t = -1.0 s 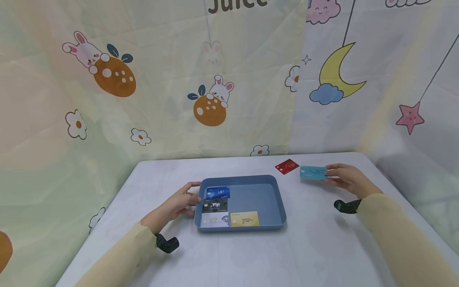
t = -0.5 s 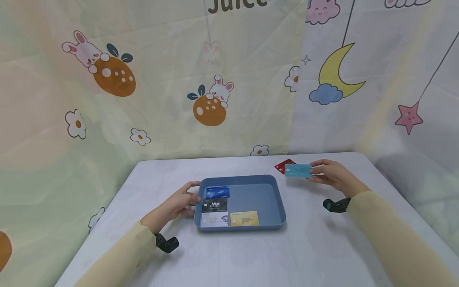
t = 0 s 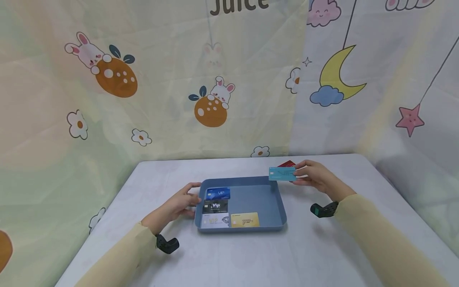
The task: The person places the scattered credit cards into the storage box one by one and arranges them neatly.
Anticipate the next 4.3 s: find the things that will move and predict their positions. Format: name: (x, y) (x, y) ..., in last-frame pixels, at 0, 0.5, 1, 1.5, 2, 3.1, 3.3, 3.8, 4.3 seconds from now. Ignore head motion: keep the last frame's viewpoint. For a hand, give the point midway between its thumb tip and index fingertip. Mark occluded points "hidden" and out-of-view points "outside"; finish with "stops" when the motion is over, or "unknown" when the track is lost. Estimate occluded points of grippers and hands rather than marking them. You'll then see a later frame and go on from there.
teal VIP card: (283, 174) (269, 178) (261, 184) (251, 191) (249, 195) (244, 206) stops
right hand: (297, 171) (284, 174) (275, 180) (265, 186) (261, 190) (257, 200) (257, 198) (259, 190) (266, 182)

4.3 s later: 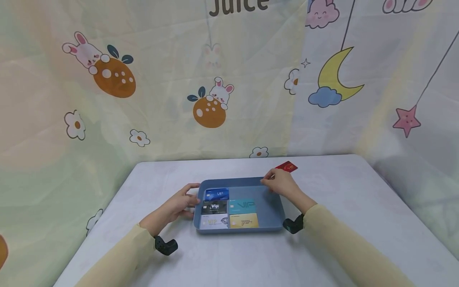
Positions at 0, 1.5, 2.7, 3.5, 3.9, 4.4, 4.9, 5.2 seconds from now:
red VIP card: (286, 167) (285, 167) (282, 172) (279, 173) (280, 173) (278, 167) (270, 167) (264, 170)
right hand: (266, 183) (290, 170) (290, 171) (294, 171) (294, 170) (294, 164) (285, 162) (278, 164)

